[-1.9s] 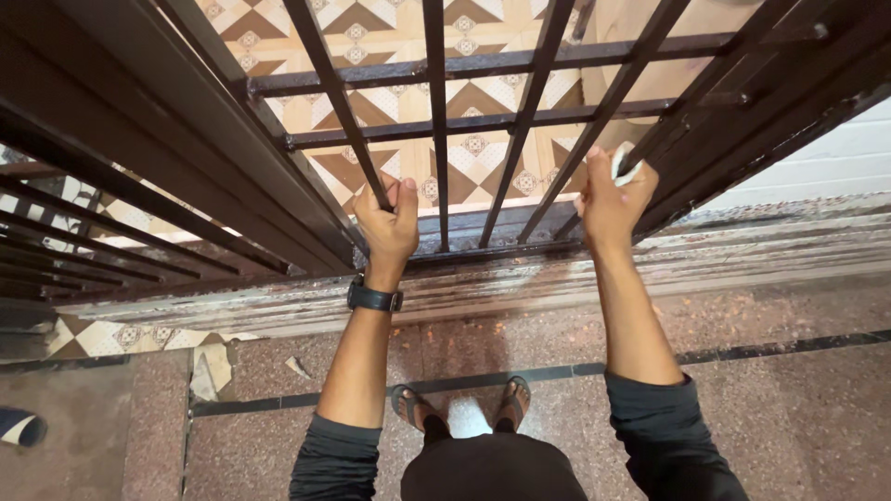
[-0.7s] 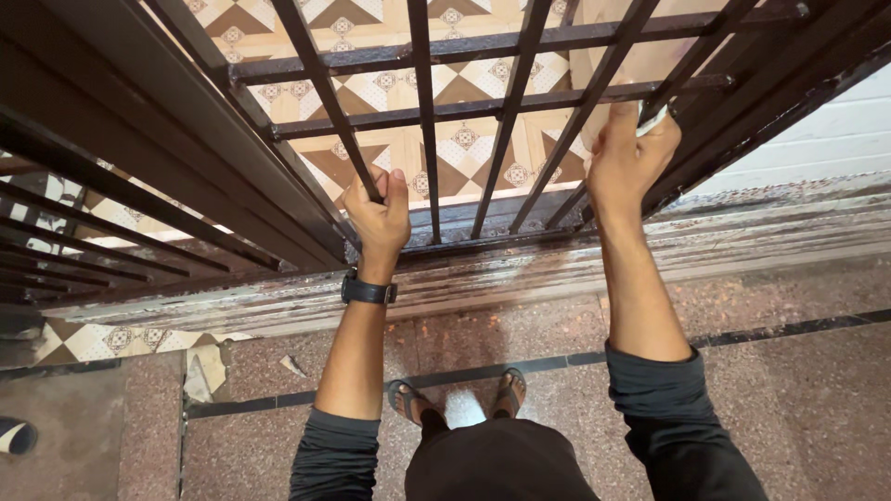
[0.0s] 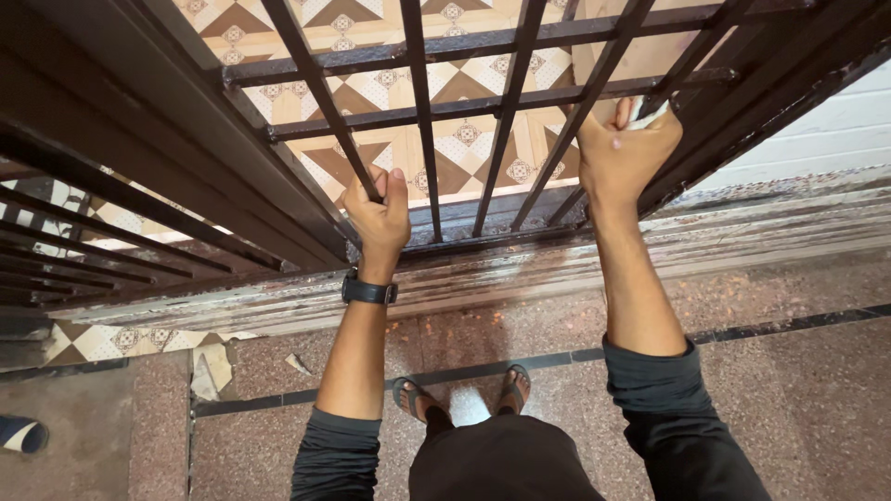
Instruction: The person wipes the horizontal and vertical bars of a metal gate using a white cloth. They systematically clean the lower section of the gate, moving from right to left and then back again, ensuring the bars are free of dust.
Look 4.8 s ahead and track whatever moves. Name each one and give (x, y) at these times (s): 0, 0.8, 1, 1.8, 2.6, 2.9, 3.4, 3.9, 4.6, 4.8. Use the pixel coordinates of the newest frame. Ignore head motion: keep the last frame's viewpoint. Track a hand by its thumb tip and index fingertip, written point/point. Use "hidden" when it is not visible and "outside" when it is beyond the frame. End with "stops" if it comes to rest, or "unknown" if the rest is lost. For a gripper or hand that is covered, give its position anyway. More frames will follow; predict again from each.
white cloth: (645, 114) (593, 170) (571, 194) (565, 186) (551, 208) (585, 195) (597, 159) (567, 184) (575, 142) (580, 138)
right hand: (586, 99)/(617, 115) (562, 155)/(580, 180) (541, 183)/(560, 202) (565, 180)/(558, 178) (569, 199)/(554, 185) (582, 193)/(576, 179) (590, 135)/(601, 146) (556, 186)/(572, 170) (610, 133)/(584, 102) (627, 133)/(597, 102)

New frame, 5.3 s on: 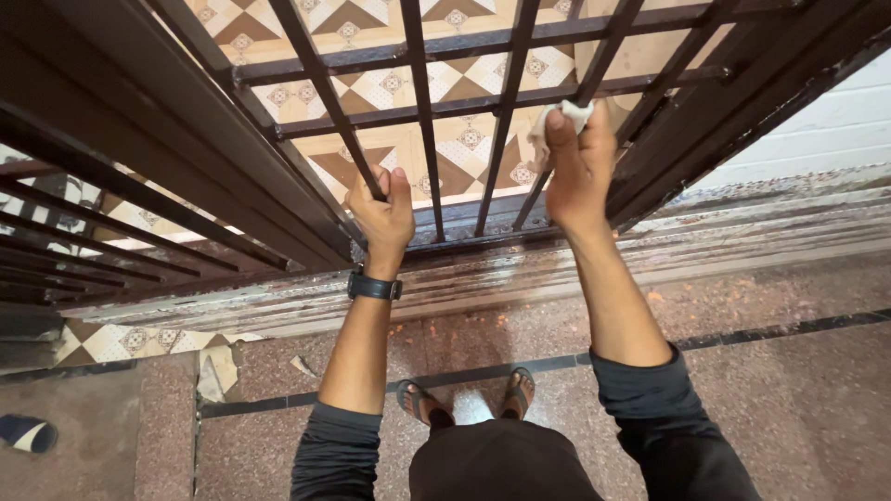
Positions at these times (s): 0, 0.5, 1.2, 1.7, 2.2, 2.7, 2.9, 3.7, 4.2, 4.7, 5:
white cloth: (561, 122) (522, 198) (545, 138) (514, 198) (533, 225) (481, 136) (486, 140) (467, 218) (481, 144) (474, 218) (481, 253)
left hand: (398, 166)/(386, 191) (399, 164)/(387, 190) (398, 163)/(387, 187) (398, 161)/(388, 187) (397, 163)/(386, 185) (396, 162)/(387, 187) (394, 162)/(387, 183) (399, 163)/(388, 182) (397, 160)/(389, 183) (401, 183)/(386, 177) (454, 261)/(401, 232)
right hand: (558, 107)/(551, 105) (523, 188)/(522, 183) (548, 129)/(543, 126) (521, 189)/(523, 185) (540, 228)/(540, 218) (484, 110)/(480, 115) (476, 127)/(479, 129) (467, 205)/(468, 208) (481, 128)/(481, 132) (480, 221)/(482, 210) (492, 249)/(485, 241)

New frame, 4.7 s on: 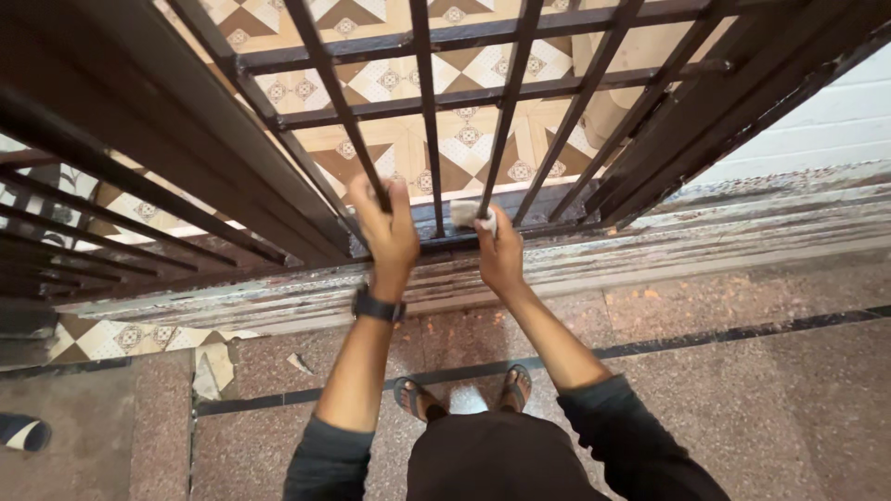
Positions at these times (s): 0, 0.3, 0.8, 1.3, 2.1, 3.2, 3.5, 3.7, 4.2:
white cloth: (473, 216) (481, 250) (486, 272) (441, 178) (454, 150) (452, 178) (445, 137) (450, 139) (452, 175)
left hand: (400, 181)/(385, 175) (455, 258)/(402, 230) (485, 281)/(468, 286) (450, 168)/(437, 165) (457, 154)/(459, 142) (465, 172)/(462, 156) (457, 140)/(430, 100) (457, 136)/(457, 127) (461, 169)/(463, 163)
right hand: (479, 218)/(481, 207) (492, 246)/(485, 238) (493, 267)/(484, 246) (595, 127)/(602, 129) (592, 131)/(596, 136) stops

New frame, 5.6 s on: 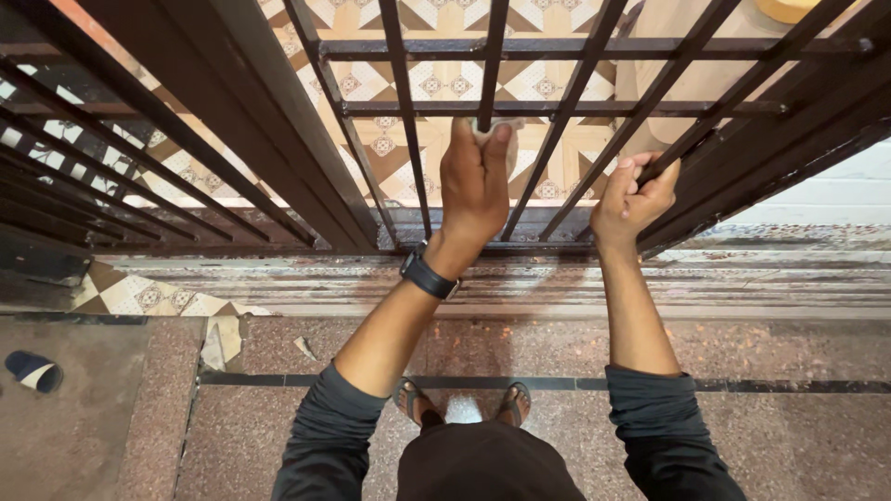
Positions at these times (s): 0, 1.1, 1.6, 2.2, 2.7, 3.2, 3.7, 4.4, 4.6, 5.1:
white cloth: (497, 136) (410, 237) (406, 162) (372, 159) (397, 167) (412, 154) (437, 187) (438, 222) (436, 206) (430, 147)
left hand: (505, 123)/(491, 134) (393, 249)/(396, 228) (406, 163)/(393, 129) (379, 180)/(374, 138) (380, 175)/(385, 136) (397, 153)/(408, 120) (436, 178)/(438, 173) (437, 218)/(435, 214) (435, 200)/(434, 190) (432, 140)/(430, 140)

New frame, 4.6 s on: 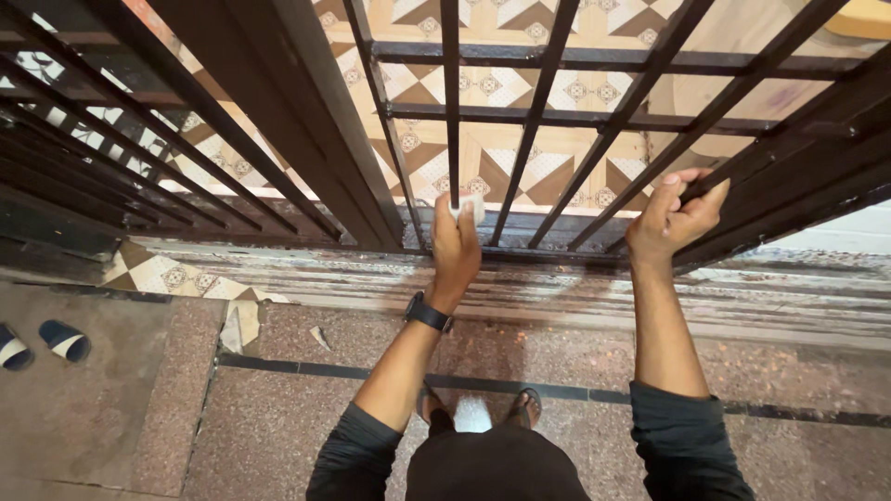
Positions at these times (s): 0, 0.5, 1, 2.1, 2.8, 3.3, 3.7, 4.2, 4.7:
white cloth: (466, 209) (468, 150) (457, 234) (397, 131) (417, 206) (420, 218) (394, 121) (419, 209) (408, 235)
left hand: (466, 203)/(465, 193) (472, 143)/(469, 143) (447, 233)/(447, 218) (411, 149)/(356, 106) (418, 206)/(404, 183) (420, 213)/(412, 196) (409, 129)/(379, 96) (420, 206)/(410, 189) (419, 244)/(416, 238)

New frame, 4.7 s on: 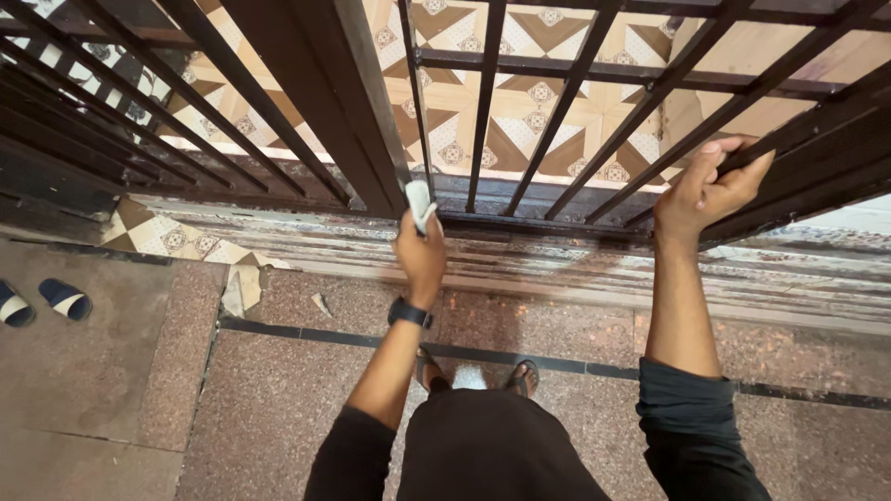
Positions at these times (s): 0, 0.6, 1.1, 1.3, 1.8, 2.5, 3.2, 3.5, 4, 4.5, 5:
white cloth: (420, 205) (475, 139) (488, 143) (480, 173) (492, 225) (572, 111) (525, 197) (504, 215) (597, 140) (553, 128) (640, 137)
left hand: (431, 214)/(429, 207) (487, 144)/(481, 126) (495, 145)/(490, 140) (484, 176)/(481, 168) (484, 220)/(497, 214) (611, 115)/(587, 105) (541, 197)/(529, 184) (517, 222)/(504, 200) (596, 149)/(590, 116) (561, 124)/(556, 125) (589, 131)/(635, 105)

